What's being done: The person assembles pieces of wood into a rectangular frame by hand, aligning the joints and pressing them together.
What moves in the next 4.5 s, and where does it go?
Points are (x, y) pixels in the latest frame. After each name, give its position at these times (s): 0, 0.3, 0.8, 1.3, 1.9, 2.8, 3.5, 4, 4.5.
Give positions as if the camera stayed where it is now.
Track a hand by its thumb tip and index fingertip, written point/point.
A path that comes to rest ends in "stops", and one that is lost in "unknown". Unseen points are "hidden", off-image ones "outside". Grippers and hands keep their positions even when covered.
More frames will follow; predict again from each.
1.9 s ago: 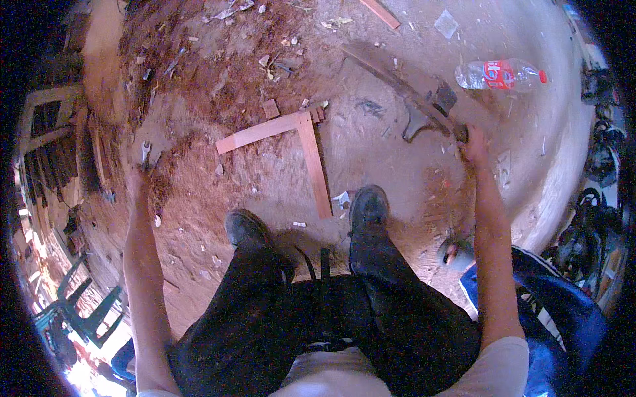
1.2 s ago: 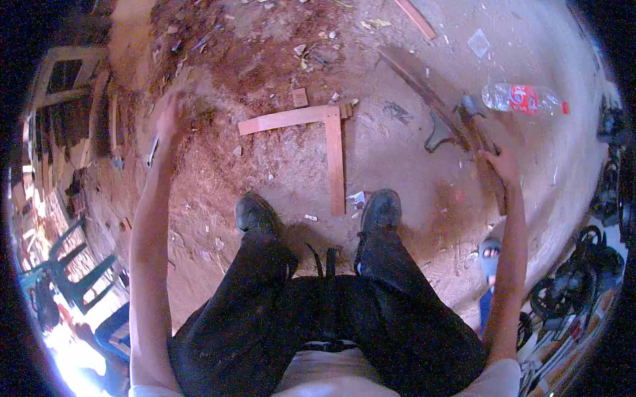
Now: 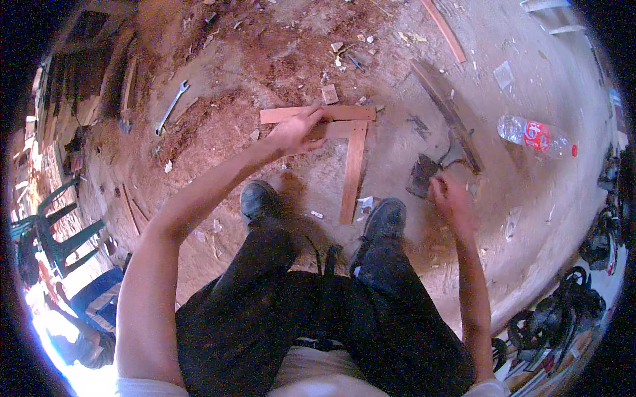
wooden-handled hatchet: (435, 187) (444, 198) stops
pale wooden slat: (326, 130) (335, 134) (349, 135) (348, 139) (337, 133) (339, 123) (336, 119) (336, 122) (361, 141)
reddish-brown wooden slat: (353, 172) (360, 176) (376, 182) (405, 156) (427, 154) (380, 173) (362, 189) (355, 192) (355, 192)
left hand: (321, 141)/(325, 116) (333, 145)/(339, 117) (347, 148)/(346, 126) (352, 140)/(350, 129) (339, 134)/(348, 122) (338, 139)/(350, 111) (338, 129)/(350, 110) (344, 126)/(348, 105) (361, 147)/(362, 123)
right hand: (432, 187)/(436, 182) (351, 168)/(356, 157) (375, 167)/(379, 162) (389, 143)/(402, 127) (404, 160)/(396, 132) (370, 154)/(390, 132) (365, 169)/(383, 156) (388, 154)/(399, 145) (372, 142)/(365, 140)

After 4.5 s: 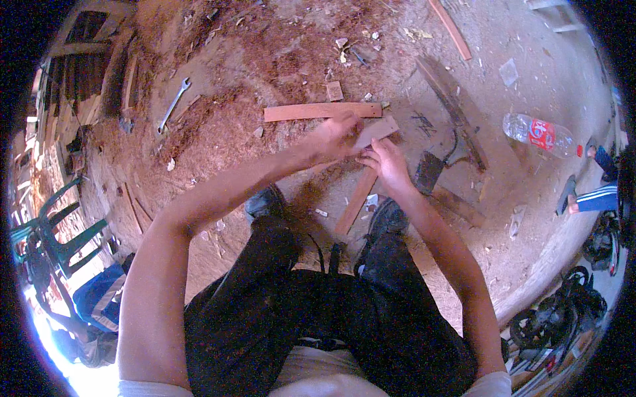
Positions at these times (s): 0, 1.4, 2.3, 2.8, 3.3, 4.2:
pale wooden slat: (364, 138) (376, 142) (381, 133) (399, 130) (387, 136) (391, 135)
long reddish wooden slat: (322, 110) (319, 110) (317, 97) (323, 94) (329, 92) (330, 97)
left hand: (364, 145)/(365, 121) (334, 122)/(340, 99) (337, 107)/(352, 81) (336, 107)/(355, 78) (340, 106)/(361, 78) (340, 109)/(361, 82)
right hand: (374, 139)/(367, 137) (365, 149)/(385, 125) (375, 136)/(391, 111) (392, 133)/(412, 108) (381, 139)/(401, 112) (381, 140)/(401, 119)

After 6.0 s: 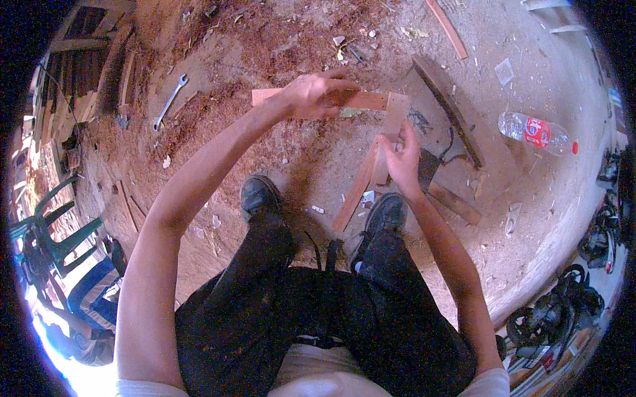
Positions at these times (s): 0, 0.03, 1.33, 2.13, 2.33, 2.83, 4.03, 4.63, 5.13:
pale wooden slat: (392, 134) (388, 134) (392, 120) (371, 127) (365, 127) (364, 127) (393, 106) (351, 157) (347, 132)
long reddish wooden slat: (324, 98) (321, 99) (325, 117) (356, 138) (354, 142) (364, 196) (333, 150) (301, 138) (276, 140)
left hand: (333, 109)/(353, 87) (332, 109)/(352, 87) (339, 122)/(343, 100) (358, 108)/(366, 95) (355, 106)/(364, 94) (358, 106)/(373, 107) (356, 101)/(362, 102) (333, 120)/(334, 121) (313, 97)/(319, 103)
right hand: (382, 137)/(396, 121) (382, 137)/(395, 121) (394, 118)/(399, 109) (366, 141)/(383, 109) (361, 141)/(380, 108) (357, 143)/(378, 107) (406, 125)/(399, 94) (356, 162)/(362, 144) (372, 158)/(382, 133)

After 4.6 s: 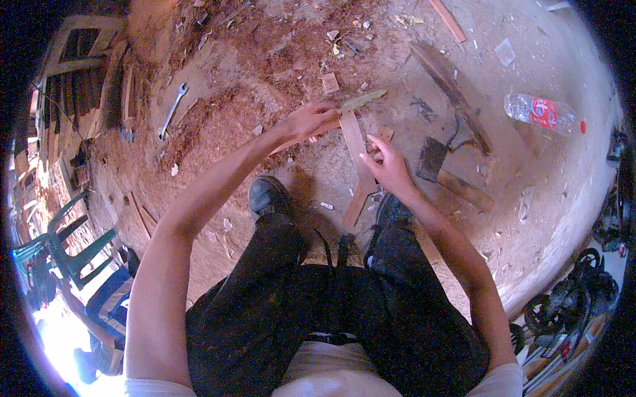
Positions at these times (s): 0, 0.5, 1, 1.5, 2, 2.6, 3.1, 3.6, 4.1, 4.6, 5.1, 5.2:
pale wooden slat: (359, 151) (353, 126) (342, 87) (355, 89) (352, 82) (354, 83) (350, 82) (356, 84) stops
long reddish wooden slat: (306, 135) (283, 138) (294, 138) (311, 141) (308, 133) (311, 134) (308, 132) (311, 133) (315, 136) (312, 132) (317, 129) (317, 129)
reddish-brown wooden slat: (360, 198) (360, 198) (377, 169) (396, 144) (412, 148) (406, 142) (403, 140) (411, 146) (414, 149) (405, 147) (411, 149) (411, 149)
left hand: (337, 115)/(339, 116) (315, 93)/(322, 98) (297, 81)/(305, 90) (307, 88)/(315, 95) (305, 81)/(314, 87) (307, 82)/(316, 87) (302, 81)/(311, 88) (305, 81)/(315, 90) (306, 86)/(318, 94) (308, 87)/(311, 89) (314, 86)/(318, 83) (310, 84)/(314, 82)
right hand: (364, 155)/(369, 137) (380, 150)/(389, 124) (394, 129)/(400, 119) (406, 101)/(407, 100) (404, 96)/(402, 95) (406, 93)/(403, 94) (403, 95)/(400, 95) (418, 98)/(412, 97) (412, 95)/(407, 94) (400, 98)/(402, 95) (402, 105)/(404, 97) (401, 108)/(405, 96)

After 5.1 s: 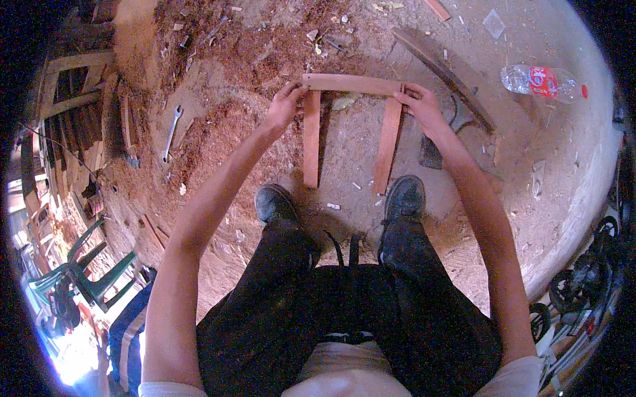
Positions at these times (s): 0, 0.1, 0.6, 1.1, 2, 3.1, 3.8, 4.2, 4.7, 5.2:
pale wooden slat: (352, 83) (348, 82) (345, 79) (348, 92) (353, 106) (346, 144) (392, 96) (375, 115) (372, 102) (377, 102)
long reddish wooden slat: (312, 134) (312, 134) (312, 134) (312, 134) (312, 134) (316, 118) (317, 121) (309, 122) (331, 131) (334, 137)
left hand: (304, 89)/(308, 85) (300, 88)/(304, 84) (295, 86)/(300, 83) (310, 104)/(305, 82) (318, 106)/(315, 80) (311, 87)/(307, 68) (320, 106)/(324, 71) (319, 108)/(329, 78) (339, 110)/(337, 89) (344, 104)/(343, 100)
right hand: (395, 95)/(397, 86) (396, 98)/(398, 85) (398, 93)/(398, 77) (398, 104)/(395, 91) (376, 129)/(370, 123) (361, 170)/(354, 160) (398, 121)/(392, 113) (380, 138)/(387, 127) (382, 126)/(390, 107) (398, 119)/(401, 101)

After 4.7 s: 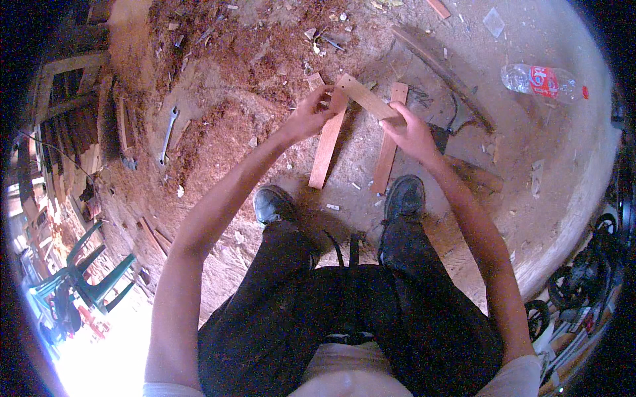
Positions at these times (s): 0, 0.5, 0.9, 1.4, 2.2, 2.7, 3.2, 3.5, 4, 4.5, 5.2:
pale wooden slat: (372, 101) (376, 102) (374, 101) (364, 102) (343, 82) (350, 91) (346, 90) (343, 84) (349, 89) (354, 90) (354, 93)
long reddish wooden slat: (331, 132) (334, 137) (335, 145) (332, 155) (319, 143) (315, 143) (311, 141) (308, 137) (313, 139) (317, 139) (318, 144)
left hand: (338, 110)/(336, 88) (343, 104)/(343, 100) (338, 99)/(339, 102) (325, 104)/(327, 104) (299, 96)/(303, 96) (305, 98)/(309, 98) (301, 96)/(307, 97) (295, 90)/(298, 88) (302, 94)/(307, 95) (309, 96)/(312, 96) (311, 102)/(309, 82)
right hand: (382, 126)/(389, 107) (398, 119)/(401, 100) (395, 117)/(398, 97) (395, 103)/(398, 81) (396, 108)/(407, 90) (401, 100)/(407, 91) (397, 97)/(399, 91) (403, 95)/(402, 88) (407, 90)/(398, 88) (396, 96)/(394, 92) (394, 109)/(397, 87)

